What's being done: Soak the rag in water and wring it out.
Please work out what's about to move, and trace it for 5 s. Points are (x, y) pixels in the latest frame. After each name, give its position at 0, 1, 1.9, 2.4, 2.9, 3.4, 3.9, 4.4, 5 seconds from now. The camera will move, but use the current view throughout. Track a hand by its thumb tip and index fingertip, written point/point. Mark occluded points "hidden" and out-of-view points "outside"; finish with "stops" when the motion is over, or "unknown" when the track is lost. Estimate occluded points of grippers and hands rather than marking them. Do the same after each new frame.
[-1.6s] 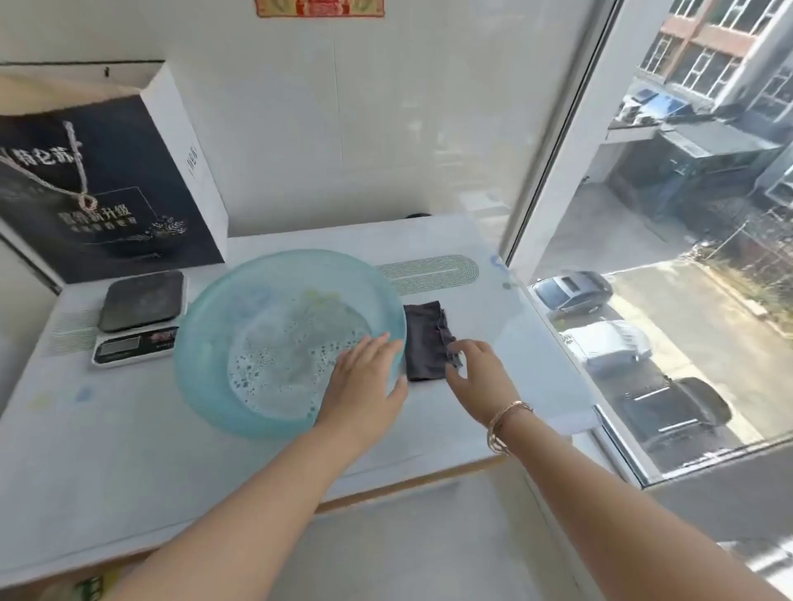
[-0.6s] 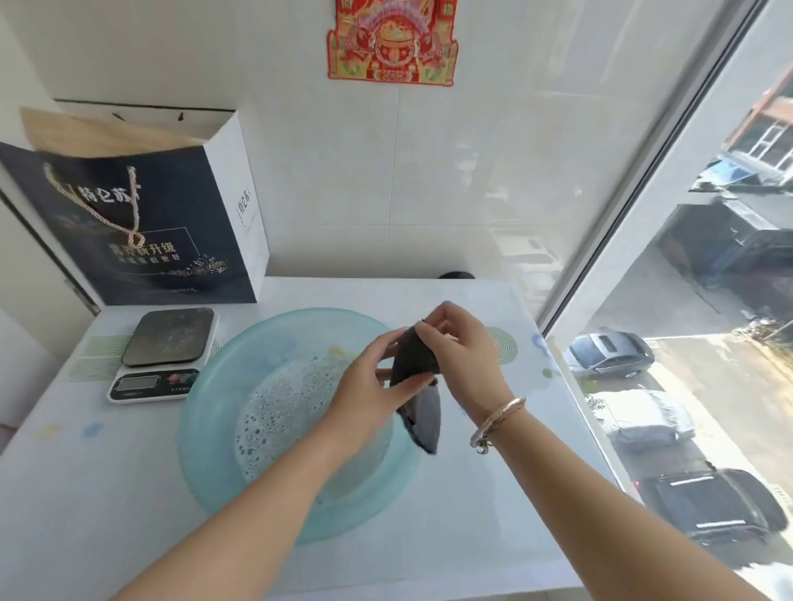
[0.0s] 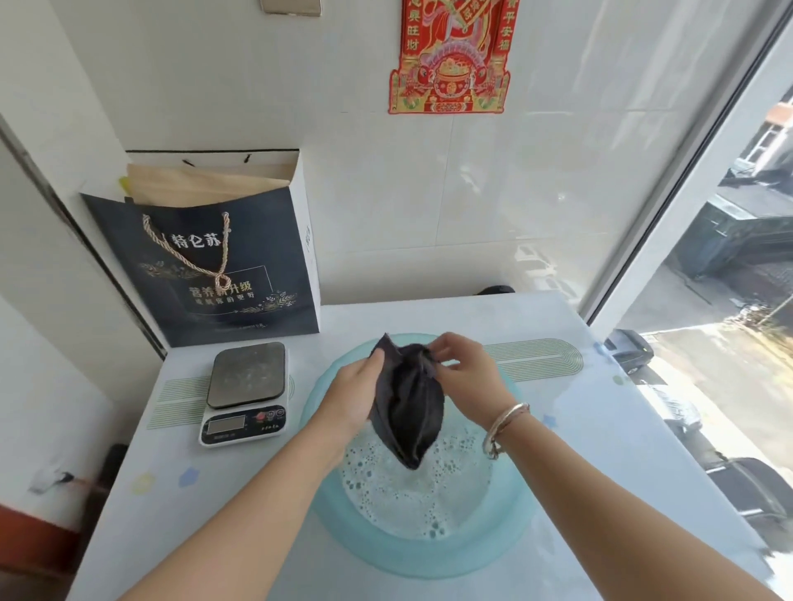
dark gray rag: (406, 399) (396, 457) (402, 437) (392, 411) (408, 436) (422, 440) (427, 432) (428, 397) (439, 412)
left hand: (381, 346)/(400, 367) (400, 413)/(398, 434) (374, 425)/(367, 424) (380, 404)/(396, 414) (382, 447)/(356, 401) (402, 462)/(392, 410) (418, 435)/(424, 432) (425, 386)/(427, 383) (421, 392)/(433, 384)
right hand: (424, 361)/(423, 361) (416, 427)/(425, 434) (430, 421)/(441, 410) (376, 395)/(388, 416) (433, 420)/(436, 400) (453, 452)/(450, 416) (443, 419)/(445, 416) (454, 402)/(447, 400) (432, 400)/(417, 400)

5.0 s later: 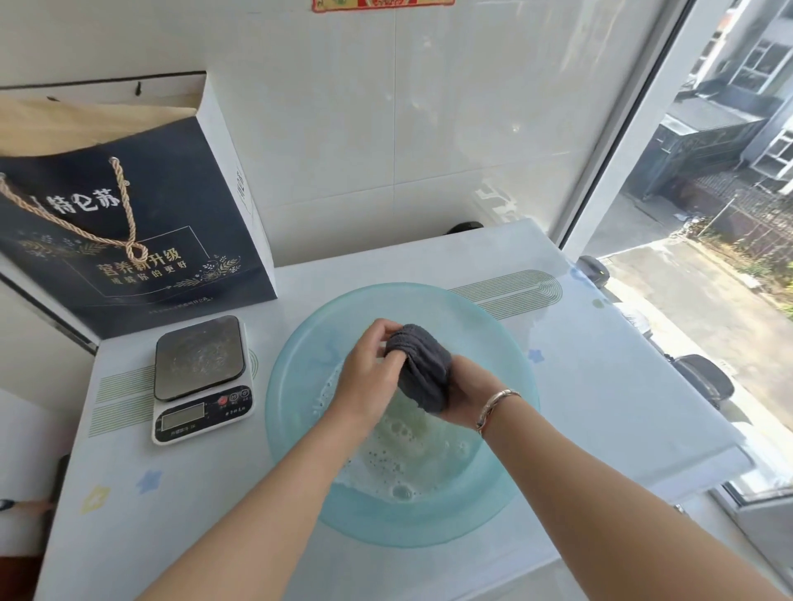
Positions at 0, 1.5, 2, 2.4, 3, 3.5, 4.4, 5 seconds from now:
dark gray rag: (423, 366) (419, 357) (401, 384) (400, 394) (412, 361) (393, 380) (418, 341) (703, 274)
left hand: (400, 348)/(412, 337) (396, 383)/(442, 331) (395, 378)/(389, 383) (426, 421)/(411, 411) (382, 358)/(398, 339) (384, 367)/(387, 370) (439, 369)/(421, 343) (675, 263)/(655, 258)
right hand: (412, 353)/(397, 356) (408, 400)/(430, 385) (407, 376)/(410, 384) (430, 383)/(426, 376) (407, 324)/(373, 383) (401, 366)/(398, 375) (421, 341)/(427, 316) (712, 267)/(710, 259)

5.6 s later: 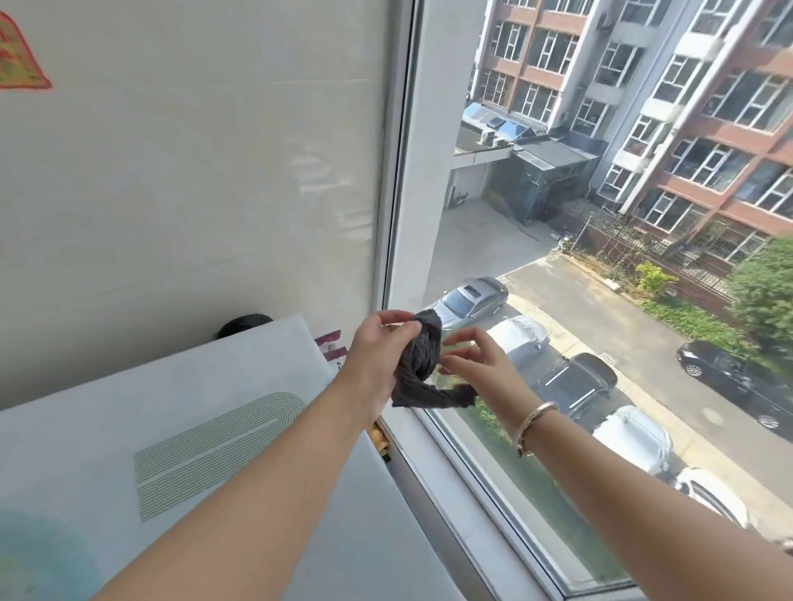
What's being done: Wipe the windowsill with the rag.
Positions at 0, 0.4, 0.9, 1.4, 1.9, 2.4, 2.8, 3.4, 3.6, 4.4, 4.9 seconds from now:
dark gray rag: (423, 362) (434, 323) (435, 344) (403, 331) (391, 347) (390, 376) (367, 360) (356, 360) (362, 374) stops
left hand: (418, 325)/(415, 317) (423, 322)/(418, 310) (413, 312)/(419, 306) (395, 313)/(386, 310) (388, 336)/(377, 321) (363, 357)/(370, 351) (359, 367)/(358, 364) (342, 360)/(342, 372) (345, 375)/(349, 378) stops
right hand: (440, 361)/(443, 346) (447, 329)/(446, 328) (425, 316)/(423, 329) (406, 316)/(418, 313) (403, 345)/(387, 332) (391, 360)/(399, 365) (366, 366)/(369, 356) (359, 369)/(351, 355) (366, 386)/(354, 374) stops

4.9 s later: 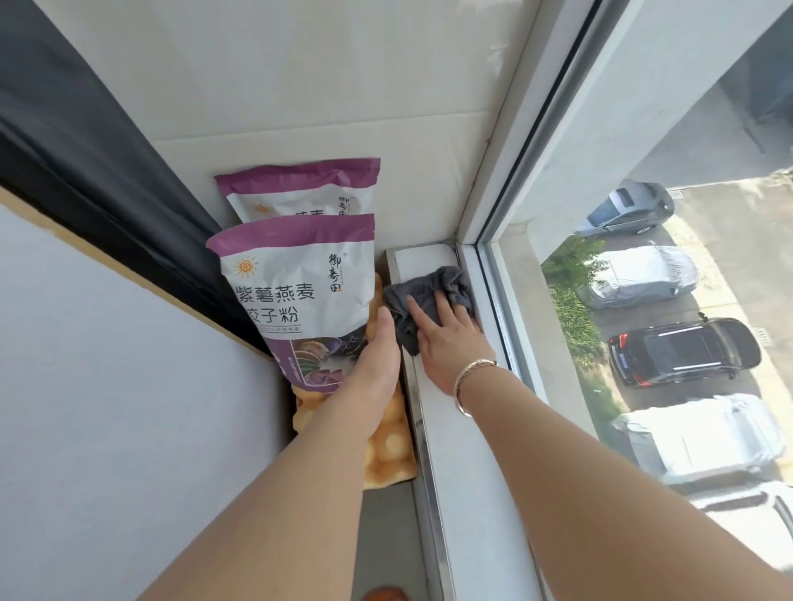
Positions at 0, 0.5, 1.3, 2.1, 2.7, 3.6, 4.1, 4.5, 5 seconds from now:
dark gray rag: (426, 304) (457, 385) (430, 348) (424, 330) (429, 331) (457, 437) (466, 458) outside outside
left hand: (384, 305)/(392, 309) (414, 363)/(428, 364) (408, 334)/(426, 327) (404, 360)/(415, 340) (406, 367)/(419, 348) (416, 411)/(423, 401) (426, 504)/(449, 508) outside/(434, 589) outside
right hand: (420, 329)/(410, 291) (441, 416)/(428, 371) (433, 299)/(447, 303) (427, 313)/(408, 279) (432, 312)/(408, 277) (472, 431)/(431, 385) (478, 447)/(432, 397) outside/(456, 563) outside

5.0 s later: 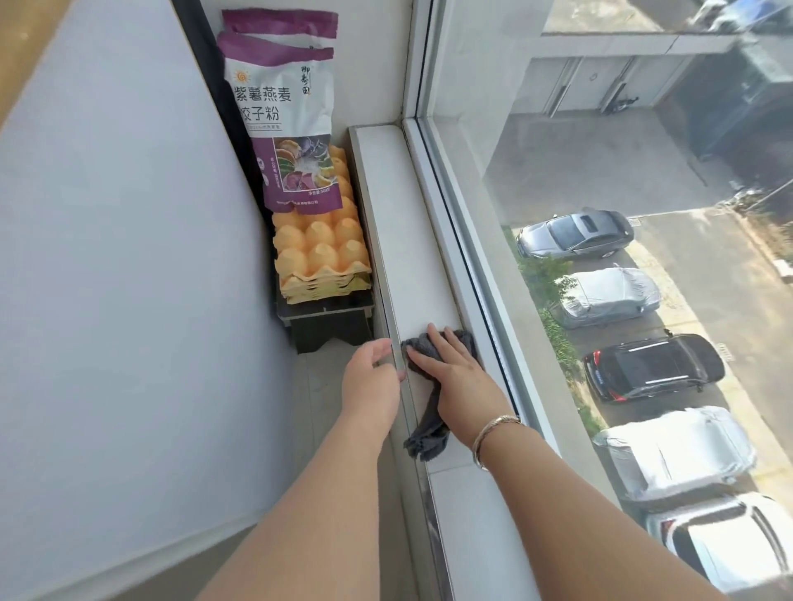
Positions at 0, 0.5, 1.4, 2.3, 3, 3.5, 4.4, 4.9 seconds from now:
dark gray rag: (434, 389) (417, 313) (416, 350) (434, 412) (456, 526) (442, 420) (460, 484) (462, 473)
left hand: (382, 371)/(388, 338) (385, 353)/(399, 330) (367, 346)/(391, 329) (394, 333)/(381, 331) (400, 357)/(394, 341) (404, 366)/(409, 374) (399, 376)/(407, 365) (415, 444)/(415, 402)
right hand: (447, 380)/(404, 337) (425, 305)/(397, 262) (400, 332)/(386, 304) (399, 399)/(435, 347) (415, 504)/(464, 450) (401, 409)/(442, 370) (416, 462)/(469, 431) (411, 456)/(469, 423)

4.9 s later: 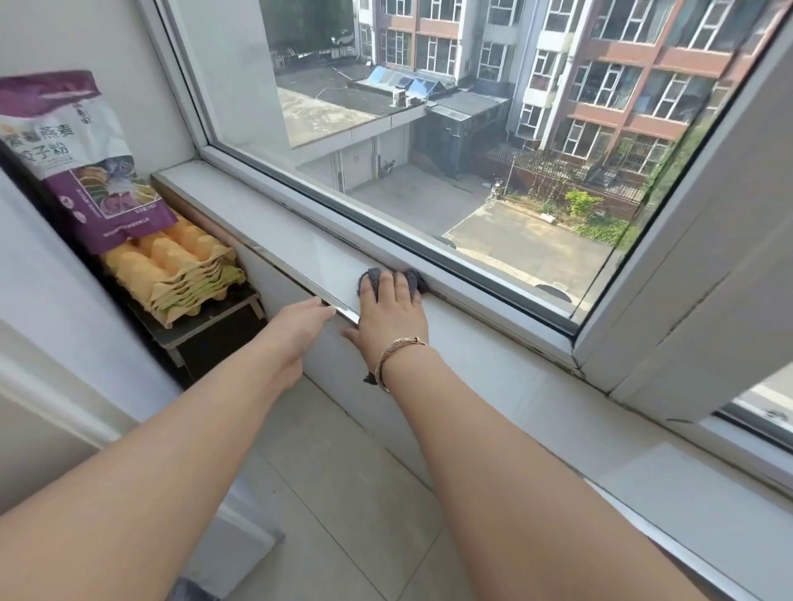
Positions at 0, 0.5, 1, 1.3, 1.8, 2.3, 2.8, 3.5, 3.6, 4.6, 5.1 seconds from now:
dark gray rag: (388, 310) (468, 363) (483, 372) (539, 409) (438, 344) (550, 419) (735, 550) outside outside (520, 371) outside
left hand: (336, 305)/(321, 292) (378, 319)/(349, 325) (377, 326)/(351, 340) (396, 336)/(396, 340) (416, 332)/(369, 341) (413, 343)/(384, 287) (572, 411)/(584, 354) (554, 397)/(567, 340) (546, 393)/(559, 336) (476, 376)/(520, 370) (748, 546)/outside
right hand: (342, 323)/(367, 270) (416, 376)/(447, 310) (428, 387)/(458, 321) (483, 445)/(522, 382) (391, 361)/(417, 299) (484, 437)/(529, 364) (656, 558)/(709, 465) outside outside (511, 378)/(518, 348) outside

